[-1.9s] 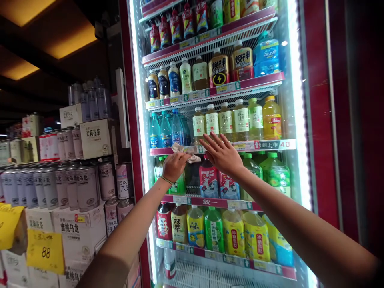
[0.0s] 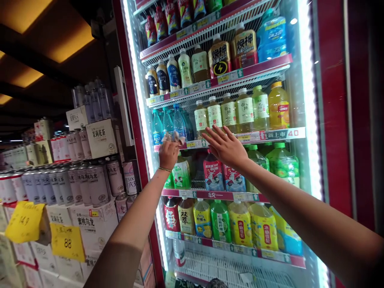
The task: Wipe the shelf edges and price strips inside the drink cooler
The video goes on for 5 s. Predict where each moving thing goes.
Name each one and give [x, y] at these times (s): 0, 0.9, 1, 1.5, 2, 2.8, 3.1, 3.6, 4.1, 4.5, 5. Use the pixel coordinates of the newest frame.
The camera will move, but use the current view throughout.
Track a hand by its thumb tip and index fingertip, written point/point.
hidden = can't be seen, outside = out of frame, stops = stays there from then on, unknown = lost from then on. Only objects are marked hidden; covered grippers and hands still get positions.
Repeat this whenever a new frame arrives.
crumpled white cleaning wipe: [173, 140] [172, 145] [161, 142] [172, 150] [177, 141] [181, 135] [180, 140] [169, 140] [171, 149] [167, 149] [149, 146]
left hand: [180, 148]/[182, 148] [175, 150]/[175, 151] [169, 149]/[170, 148] [174, 154]/[175, 154] [186, 149]/[186, 150] [188, 143]/[189, 143] [186, 148]/[188, 148] [173, 147]/[175, 146] [173, 152]/[174, 152] [168, 152]/[168, 153] [157, 152]/[157, 151]
right hand: [210, 147]/[202, 133] [210, 147]/[202, 134] [210, 147]/[203, 133] [210, 148]/[202, 134] [210, 147]/[203, 133] [210, 147]/[202, 133] [210, 147]/[203, 133] [206, 146]/[199, 132] [191, 151]/[186, 135] stops

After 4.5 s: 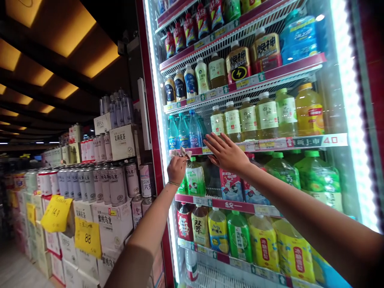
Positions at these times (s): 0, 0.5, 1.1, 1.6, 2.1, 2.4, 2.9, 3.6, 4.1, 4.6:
crumpled white cleaning wipe: [182, 154] [165, 150] [170, 155] [179, 150] [173, 146] [168, 156] [164, 163] [177, 161] [189, 165] [187, 168]
left hand: [183, 157]/[183, 157] [172, 156]/[172, 155] [174, 157]/[175, 156] [185, 155]/[186, 155] [178, 152]/[180, 152] [173, 158]/[174, 158] [170, 167]/[171, 166] [182, 167]/[183, 166] [194, 171]/[196, 169] [192, 172]/[195, 171]

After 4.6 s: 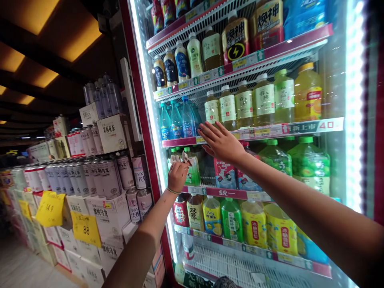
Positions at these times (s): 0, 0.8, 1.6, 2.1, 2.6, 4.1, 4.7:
crumpled white cleaning wipe: [181, 159] [181, 154] [181, 155] [175, 153] [165, 150] [180, 150] [182, 152]
left hand: [186, 164]/[189, 163] [184, 160]/[187, 158] [187, 161]/[189, 160] [182, 160]/[184, 158] [170, 155]/[172, 152] [181, 156]/[181, 154] [186, 158]/[185, 158]

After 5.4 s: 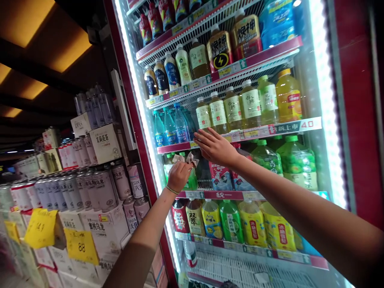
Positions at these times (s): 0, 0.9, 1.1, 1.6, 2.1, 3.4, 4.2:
crumpled white cleaning wipe: [186, 160] [194, 148] [209, 156] [198, 146] [217, 153] [227, 145] [225, 145]
left hand: [188, 166]/[189, 165] [202, 157]/[202, 157] [217, 165]/[217, 166] [206, 156]/[206, 155] [222, 161]/[222, 161] [221, 157]/[225, 152] [220, 153]/[222, 150]
right hand: [200, 150]/[190, 140] [242, 173]/[239, 157] [243, 173]/[241, 157] [244, 173]/[241, 157] [243, 173]/[241, 157] [244, 156]/[244, 138] [231, 157]/[223, 152]

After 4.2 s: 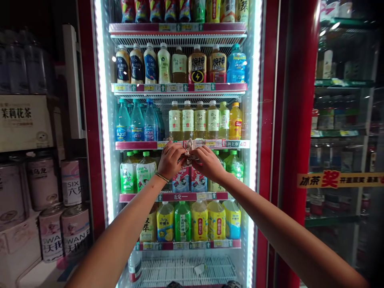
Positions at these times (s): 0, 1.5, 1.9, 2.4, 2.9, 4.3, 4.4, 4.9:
crumpled white cleaning wipe: [191, 149] [198, 145] [199, 150] [207, 149] [215, 145] [207, 141] [209, 145] [204, 146]
left hand: [185, 155]/[187, 153] [177, 158]/[180, 144] stops
right hand: [194, 160]/[188, 155] [191, 156]/[184, 147] [196, 161]/[191, 158] [204, 157]/[200, 154] [210, 155]/[204, 146] [202, 159]/[196, 156] [204, 156]/[198, 153] [202, 161]/[195, 156]

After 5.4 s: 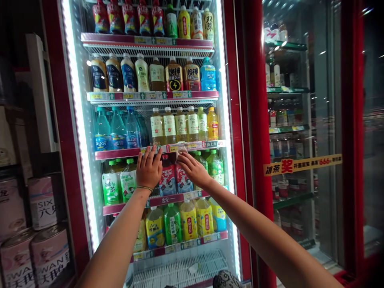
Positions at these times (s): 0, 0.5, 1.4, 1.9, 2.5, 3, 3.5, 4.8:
crumpled white cleaning wipe: [181, 153] [200, 145] [213, 144] [208, 148] [228, 154] [181, 163] [178, 159] [198, 154]
left hand: [160, 162]/[163, 149] [160, 162]/[162, 148] [161, 162]/[162, 148] [161, 162]/[162, 148] [161, 162]/[162, 148] [160, 162]/[162, 148] [161, 161]/[162, 148] [176, 170]/[172, 155]
right hand: [185, 165]/[176, 161] [196, 159]/[190, 151] [208, 158]/[203, 147] [209, 161]/[203, 152] [222, 163]/[221, 152] [184, 177]/[176, 173] [179, 173]/[172, 169] [198, 164]/[190, 156]

